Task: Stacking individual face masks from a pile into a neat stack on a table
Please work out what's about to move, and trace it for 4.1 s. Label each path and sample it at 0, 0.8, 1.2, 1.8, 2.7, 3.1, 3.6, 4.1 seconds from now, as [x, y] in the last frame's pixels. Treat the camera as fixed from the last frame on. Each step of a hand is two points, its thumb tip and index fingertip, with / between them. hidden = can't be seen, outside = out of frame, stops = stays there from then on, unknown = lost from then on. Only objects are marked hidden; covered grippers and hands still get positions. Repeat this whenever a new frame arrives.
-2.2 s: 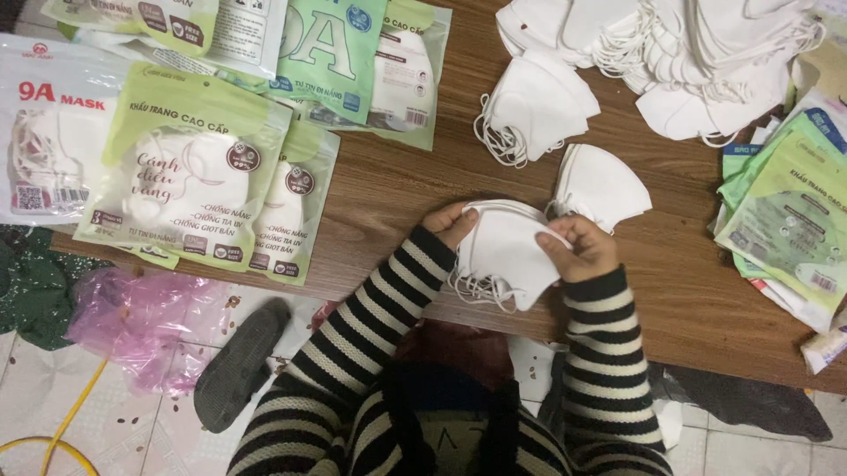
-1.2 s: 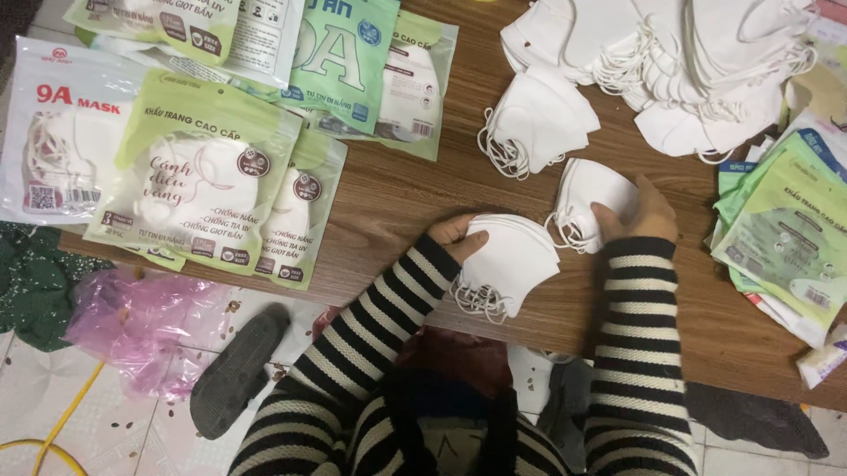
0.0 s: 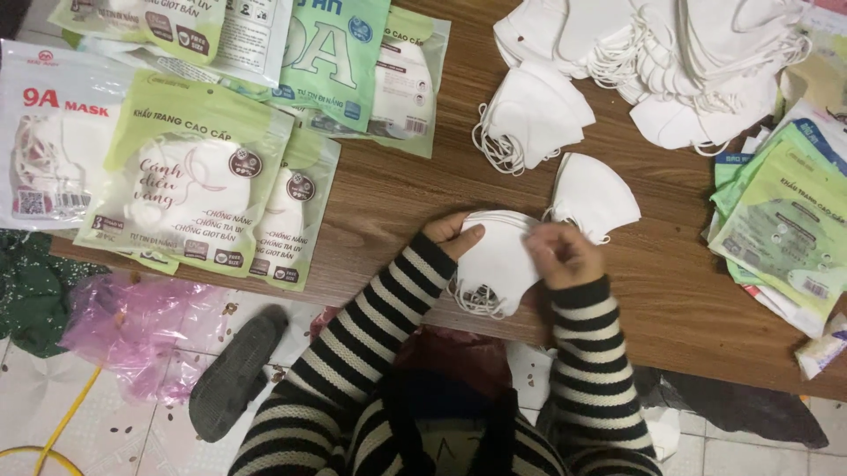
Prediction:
white face mask: [594, 196] [581, 204] [577, 205] [576, 205] [504, 258] [505, 260] hidden hidden
white face mask: hidden hidden hidden hidden [587, 201] [587, 201] [580, 203] [583, 240]
left hand: [488, 226]/[494, 207] [490, 225]/[495, 213] [491, 226]/[496, 214] [491, 229]/[497, 216] [476, 212]/[488, 216] [490, 231]/[491, 209] stops
right hand: [521, 238]/[528, 228] [611, 199]/[624, 191] [602, 212]/[616, 197] [585, 214]/[610, 194] [513, 259]/[516, 253] [532, 232]/[539, 223] [584, 224]/[612, 204] [600, 233]/[621, 221]

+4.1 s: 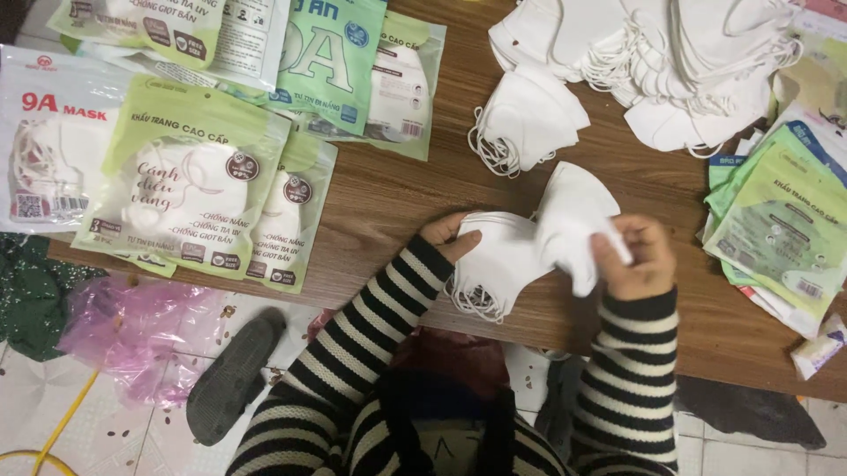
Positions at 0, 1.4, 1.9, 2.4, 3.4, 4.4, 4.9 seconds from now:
white face mask: [577, 238] [507, 257] hidden hidden hidden hidden hidden
white face mask: hidden [578, 203] [601, 220] [508, 261] hidden hidden hidden
white face mask: hidden hidden [570, 189] [570, 189] [608, 206] [515, 259] [529, 281]
left hand: [483, 231]/[486, 212] [484, 240]/[485, 210] [482, 242]/[485, 213] [487, 245]/[481, 205] [484, 245]/[494, 237] [474, 225]/[484, 228] [464, 232]/[480, 220]
right hand: [594, 232]/[615, 220] [586, 224]/[621, 203] [639, 234]/[651, 233] [532, 248]/[536, 241] [631, 219]/[648, 216] [541, 248]/[549, 244] [562, 258]/[567, 254]

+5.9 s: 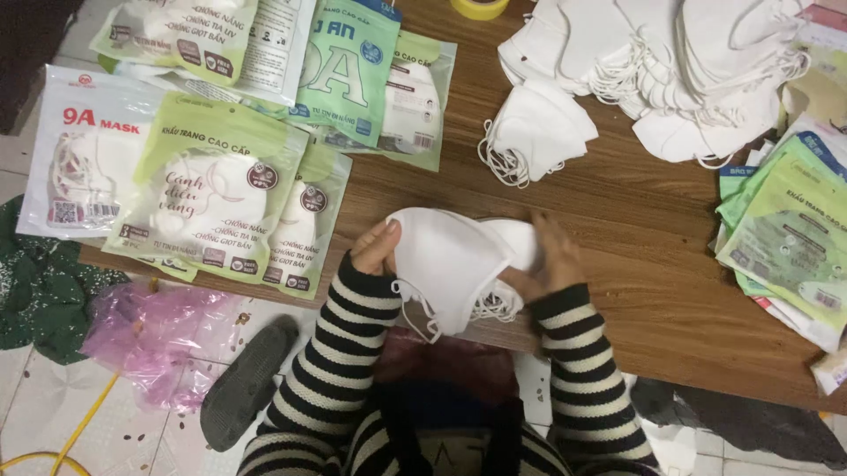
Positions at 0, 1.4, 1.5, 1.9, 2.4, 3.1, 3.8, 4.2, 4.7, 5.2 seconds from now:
stack of white face masks: [512, 254] [527, 148] stops
white face mask: [445, 264] [475, 234] [474, 234] [453, 243] [434, 247] [442, 249] [449, 250] hidden hidden hidden
white face mask: hidden [540, 141] [560, 167] [483, 253] [474, 256] [476, 258] [466, 257] hidden hidden hidden
white face mask: hidden hidden hidden [535, 142] [535, 142] [535, 136] [531, 212] [476, 253] [480, 245] [468, 253]
left hand: [397, 225]/[412, 216] [445, 218]/[455, 216] [443, 219]/[453, 216] [442, 222]/[454, 224] [447, 224]/[459, 230] [449, 230]/[460, 229] [446, 230]/[454, 226] [441, 215]/[455, 223] [441, 226]/[452, 225] [426, 216]/[440, 216]
right hand: [497, 273]/[534, 214] [560, 134]/[570, 134] [561, 151]/[574, 151] [496, 233]/[506, 227] [481, 240]/[493, 235] [533, 155]/[575, 116] [559, 186]/[575, 172] [511, 224]/[511, 219] [517, 219]/[517, 215] [496, 231]/[498, 226]

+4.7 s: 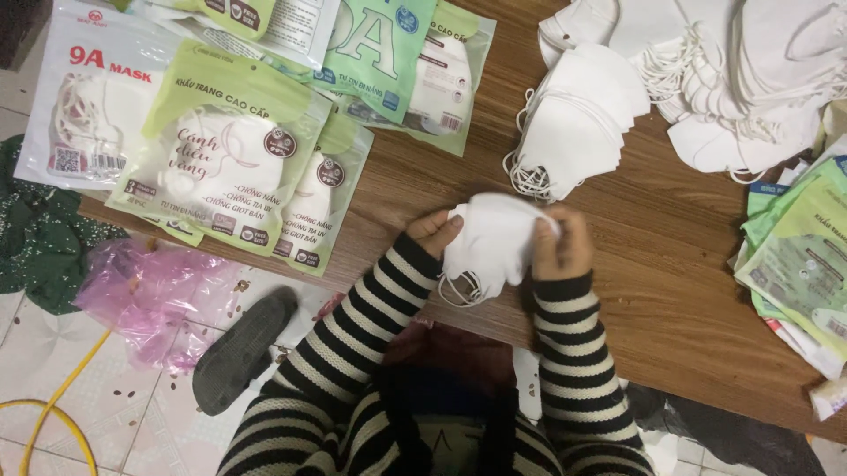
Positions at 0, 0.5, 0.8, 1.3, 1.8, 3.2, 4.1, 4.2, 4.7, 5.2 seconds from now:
white face mask: [503, 239] [488, 247] [489, 249] [498, 251] [497, 251] hidden hidden hidden hidden hidden
white face mask: [565, 144] [565, 144] [565, 144] [561, 140] [561, 140] [494, 250] stops
left hand: [465, 216]/[475, 216] [450, 204]/[463, 205] [471, 217]/[478, 214] stops
right hand: [544, 216]/[544, 212] [519, 226]/[522, 222] [517, 218]/[526, 212] [565, 164]/[606, 127] [578, 157]/[599, 140] [508, 233]/[519, 227] [554, 168]/[597, 131] [553, 169]/[599, 126] [555, 167]/[598, 123] [591, 154]/[600, 153]

